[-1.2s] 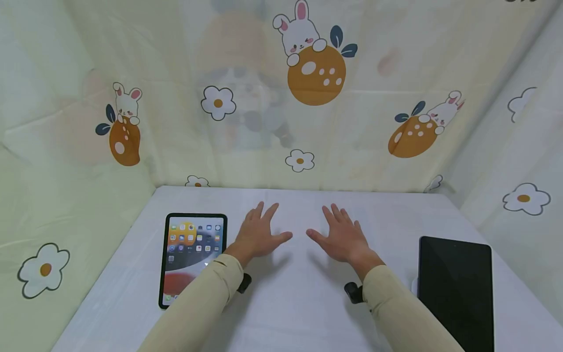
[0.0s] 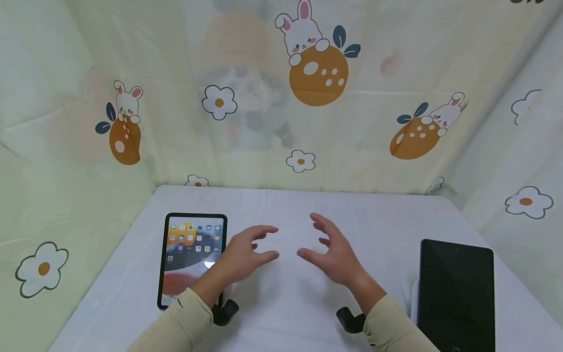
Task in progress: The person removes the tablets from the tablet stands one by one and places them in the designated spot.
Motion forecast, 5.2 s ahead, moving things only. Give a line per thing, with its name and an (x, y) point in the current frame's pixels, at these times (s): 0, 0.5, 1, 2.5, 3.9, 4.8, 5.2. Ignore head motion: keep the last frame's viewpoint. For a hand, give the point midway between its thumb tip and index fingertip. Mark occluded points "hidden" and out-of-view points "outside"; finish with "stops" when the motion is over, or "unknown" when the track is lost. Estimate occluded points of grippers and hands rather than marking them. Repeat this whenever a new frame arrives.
small tablet with lit screen: (193, 259) (193, 259) (193, 259) (193, 259) (193, 258) (197, 252) (210, 247)
left hand: (288, 239) (268, 252) (229, 260) (182, 241) (188, 239) (190, 231) (200, 225)
right hand: (312, 230) (301, 237) (289, 245) (249, 249) (226, 243) (233, 232) (246, 225)

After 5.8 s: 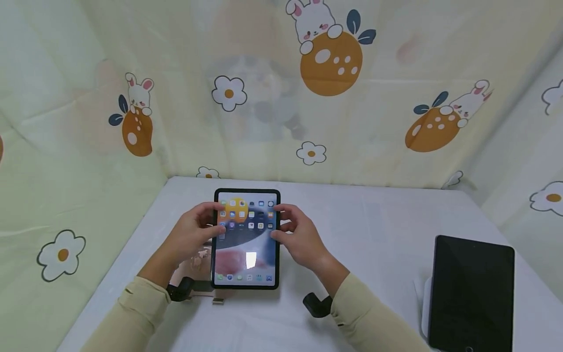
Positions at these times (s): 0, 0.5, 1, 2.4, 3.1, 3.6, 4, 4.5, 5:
small tablet with lit screen: (246, 239) (260, 243) (275, 246) (291, 251) (291, 251) (292, 252) (291, 252) (289, 252) (285, 252)
left hand: (235, 216) (250, 219) (267, 220) (284, 223) (286, 223) (287, 225) stops
right hand: (282, 218) (296, 222) (310, 227) (324, 229) (323, 231) (325, 230) (325, 233) (323, 236) (318, 238)

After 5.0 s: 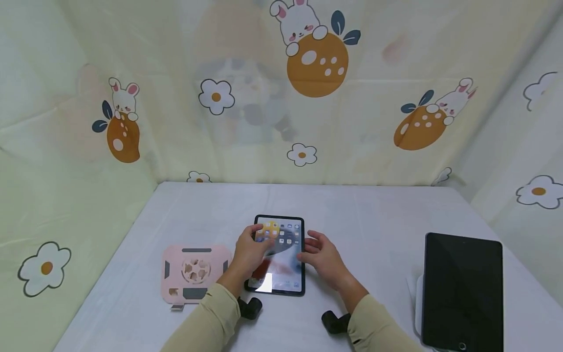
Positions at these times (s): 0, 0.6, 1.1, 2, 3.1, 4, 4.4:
left hand: (277, 230) (273, 227) (272, 224) (271, 224) (299, 221) (367, 241) (388, 249)
right hand: (310, 239) (306, 239) (304, 238) (301, 240) (342, 237) (498, 255) (517, 253)

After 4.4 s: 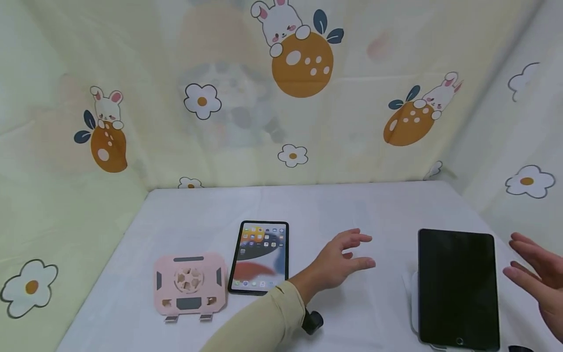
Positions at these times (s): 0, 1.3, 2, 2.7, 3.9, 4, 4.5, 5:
large black tablet with dark screen: (457, 288) (457, 288) (458, 288) (458, 287) (436, 273) (429, 272) (399, 261) (372, 247)
left hand: (380, 247) (421, 257) (435, 259) (437, 259) (415, 235) (409, 231) (380, 224) (355, 213)
right hand: (506, 246) (483, 253) (482, 248) (483, 248) (474, 243) (467, 239) (433, 223) (406, 211)

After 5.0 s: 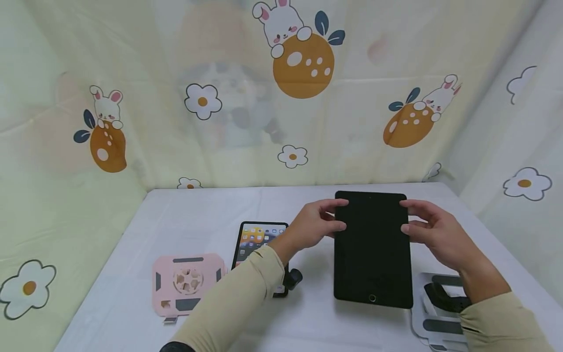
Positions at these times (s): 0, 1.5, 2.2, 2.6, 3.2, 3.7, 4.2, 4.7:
large black tablet with dark screen: (372, 248) (327, 246) (321, 251) (321, 252) (319, 254) stops
left hand: (355, 214) (313, 215) (310, 219) (309, 221) (306, 223) stops
right hand: (406, 212) (354, 213) (350, 219) (348, 221) (346, 223) stops

